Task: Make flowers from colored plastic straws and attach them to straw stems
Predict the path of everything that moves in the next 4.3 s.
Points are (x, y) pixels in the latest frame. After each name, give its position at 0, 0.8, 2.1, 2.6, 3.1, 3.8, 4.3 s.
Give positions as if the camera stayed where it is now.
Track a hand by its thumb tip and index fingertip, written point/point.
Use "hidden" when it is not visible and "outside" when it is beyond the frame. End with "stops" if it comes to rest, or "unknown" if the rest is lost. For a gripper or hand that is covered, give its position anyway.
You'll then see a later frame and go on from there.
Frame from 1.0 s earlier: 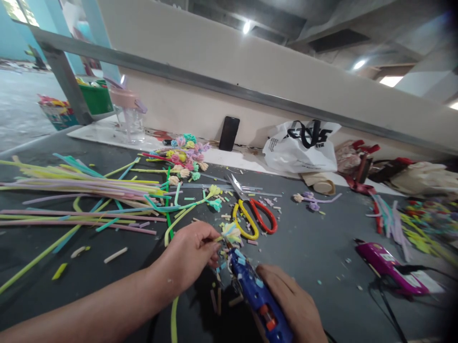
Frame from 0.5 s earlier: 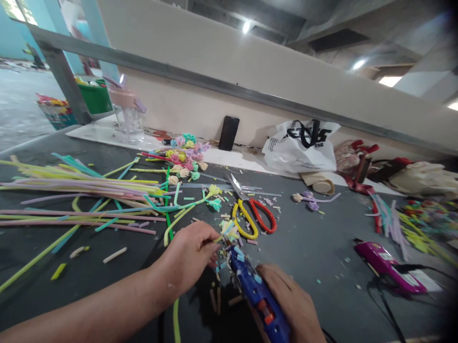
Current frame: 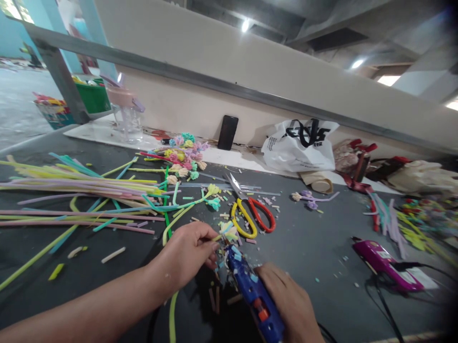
blue hot glue gun: (252, 290) (306, 239) (298, 244) stops
pale multicolor flower on yellow-green stem: (220, 235) (220, 232) (218, 238) (217, 239) (219, 241) stops
left hand: (220, 244)/(221, 248) (221, 234)/(219, 239) (216, 242)/(219, 240) (217, 239)/(220, 243) (216, 242)/(219, 249) (215, 249)/(219, 250) (216, 246)/(217, 248)
right hand: (256, 291)/(252, 286) (305, 251)/(308, 243) (230, 236)/(234, 231) (227, 237)/(233, 232) (224, 239)/(233, 233) (220, 239)/(231, 233) (222, 241)/(229, 235)

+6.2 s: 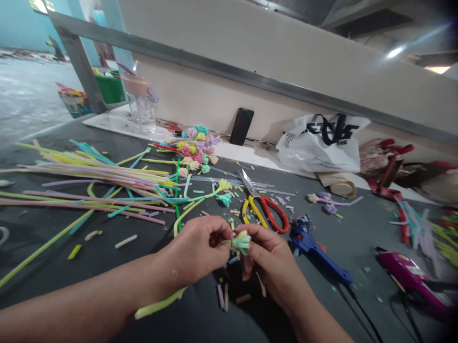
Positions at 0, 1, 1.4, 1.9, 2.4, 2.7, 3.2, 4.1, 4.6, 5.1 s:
pale multicolor flower on yellow-green stem: (232, 244) (232, 246) (230, 243) (231, 245) (227, 243) (232, 249) (248, 253) (245, 277) (249, 276) (254, 278)
left hand: (228, 245)/(229, 248) (228, 247)/(228, 249) (231, 248)/(229, 242) (228, 245)/(230, 245) (237, 228)/(232, 232) (245, 235)/(234, 241) (251, 256)/(240, 249) (233, 262)/(260, 254) (227, 255)/(244, 254) (230, 258)/(247, 253)
right hand: (241, 242)/(237, 234) (235, 241)/(232, 235) (242, 234)/(237, 231) (240, 236)/(235, 231) (241, 235)/(237, 242) (243, 238)/(243, 249) (257, 233)/(252, 239) (240, 265)/(228, 263) (237, 259)/(232, 271) (238, 257)/(237, 272)

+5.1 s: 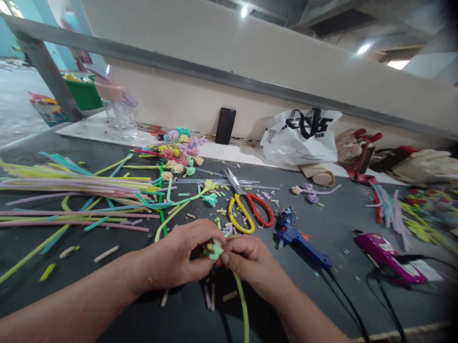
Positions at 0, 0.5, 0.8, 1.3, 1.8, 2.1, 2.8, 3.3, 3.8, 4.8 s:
pale multicolor flower on yellow-green stem: (235, 273) (232, 278) (230, 277) (220, 260) (254, 244) (261, 197) (257, 201) (246, 204) (245, 224) (240, 231)
left hand: (212, 256)/(227, 250) (209, 264)/(219, 263) (207, 258)/(222, 252) (208, 258)/(222, 253) (213, 245)/(220, 211) (213, 238)/(220, 218) (226, 193)/(226, 185) (237, 190)/(231, 177) (219, 205)/(235, 197) (214, 207)/(226, 204)
right hand: (219, 255)/(220, 270) (219, 260)/(218, 279) (221, 260)/(220, 276) (222, 260)/(224, 278) (244, 221)/(241, 239) (251, 179)/(248, 192) (249, 182)/(241, 193) (238, 185)/(232, 201) (224, 199)/(224, 215) (221, 207)/(221, 221)

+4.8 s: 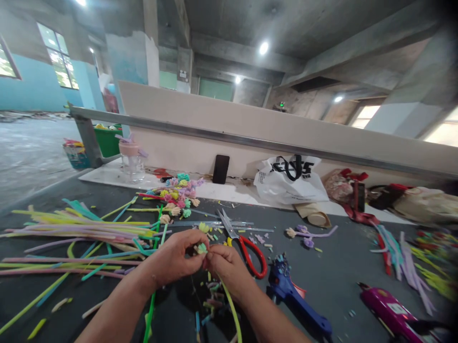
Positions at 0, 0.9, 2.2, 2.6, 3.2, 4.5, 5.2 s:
pale multicolor flower on yellow-green stem: (222, 283) (221, 273) (235, 260) (233, 256) (234, 258) (196, 269) (197, 271)
right hand: (206, 255)/(206, 270) (207, 253)/(207, 268) (224, 237)/(224, 247) (224, 235)/(224, 244) (225, 235)/(224, 245) (193, 275)/(197, 286) (206, 254)/(204, 249)

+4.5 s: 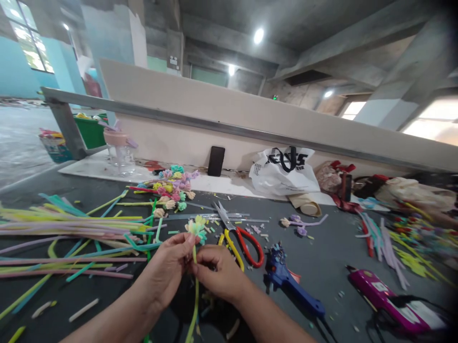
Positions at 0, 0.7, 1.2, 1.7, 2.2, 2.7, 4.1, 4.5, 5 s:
pale multicolor flower on yellow-green stem: (195, 262) (197, 264) (218, 254) (225, 251) (231, 248) (232, 250) (215, 266) (215, 263) (211, 262)
yellow and teal stemmed flower bunch: (200, 228) (200, 228) (200, 228) (200, 228) (200, 228) (185, 232) (192, 235) stops
left hand: (199, 237)/(196, 242) (206, 244)/(208, 251) (223, 266)/(220, 271) (232, 278)/(221, 285) (218, 269)/(215, 273) (177, 237)/(180, 243) (194, 227)/(194, 226) (198, 233)/(201, 225) (199, 234)/(206, 230)
right hand: (193, 268)/(197, 279) (206, 247)/(204, 242) (219, 230)/(222, 234) (230, 221)/(236, 221) (233, 217)/(234, 217) (227, 221)/(228, 220) (206, 243)/(206, 245) (207, 241)/(205, 239) (207, 240)/(207, 239)

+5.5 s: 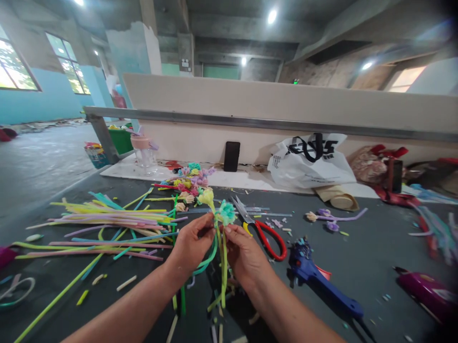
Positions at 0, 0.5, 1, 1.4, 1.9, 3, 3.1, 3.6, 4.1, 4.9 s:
yellow and teal stemmed flower bunch: (215, 227) (219, 229) (217, 227) (213, 228) (214, 230) (207, 231) (207, 232) (209, 233) (210, 231) (212, 230)
right hand: (224, 229)/(227, 229) (225, 228)/(229, 228) (223, 230)/(225, 230) (218, 234)/(221, 237) (217, 233)/(221, 239) (217, 234)/(219, 239) (216, 234)/(219, 239) (219, 230)/(220, 238) (221, 230)/(224, 237) (224, 228)/(227, 230)

